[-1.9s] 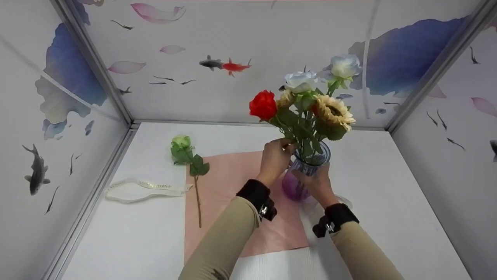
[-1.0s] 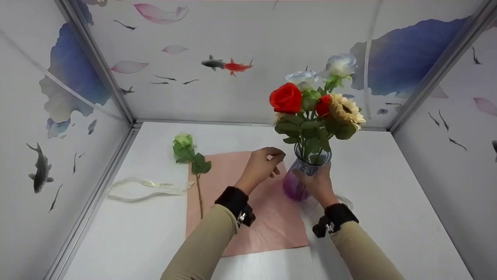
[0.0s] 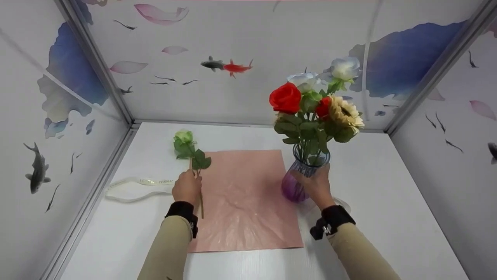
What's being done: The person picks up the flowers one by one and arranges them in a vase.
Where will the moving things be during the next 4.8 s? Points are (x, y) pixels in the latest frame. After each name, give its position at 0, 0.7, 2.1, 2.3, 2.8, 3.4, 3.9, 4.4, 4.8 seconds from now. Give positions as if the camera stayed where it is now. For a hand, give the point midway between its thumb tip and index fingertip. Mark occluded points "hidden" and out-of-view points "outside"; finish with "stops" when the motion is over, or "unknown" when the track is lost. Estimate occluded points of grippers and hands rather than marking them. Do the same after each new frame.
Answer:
green rose with leafy stem: (193, 159) (194, 158) (194, 154) (194, 145) (208, 136) (220, 126) (228, 118) (234, 112) (240, 106)
left hand: (203, 178) (205, 188) (216, 179) (220, 174) (236, 166) (251, 163) (262, 159) (270, 154) (279, 148)

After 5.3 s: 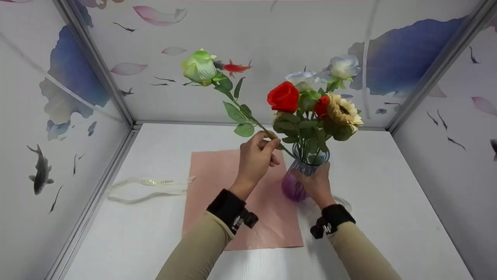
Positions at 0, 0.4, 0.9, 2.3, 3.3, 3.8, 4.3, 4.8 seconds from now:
green rose with leafy stem: (238, 105) (241, 104) (265, 99) hidden (265, 120) (263, 118) (282, 126) (286, 130)
left hand: (283, 140) (285, 139) (294, 144) unknown

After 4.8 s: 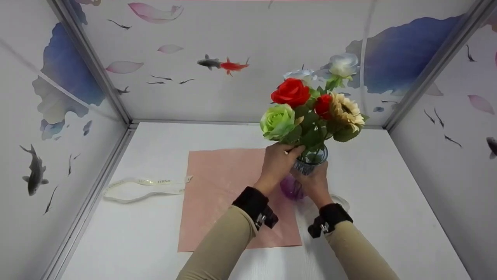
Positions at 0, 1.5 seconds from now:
green rose with leafy stem: (284, 129) (273, 133)
left hand: (305, 151) (280, 163)

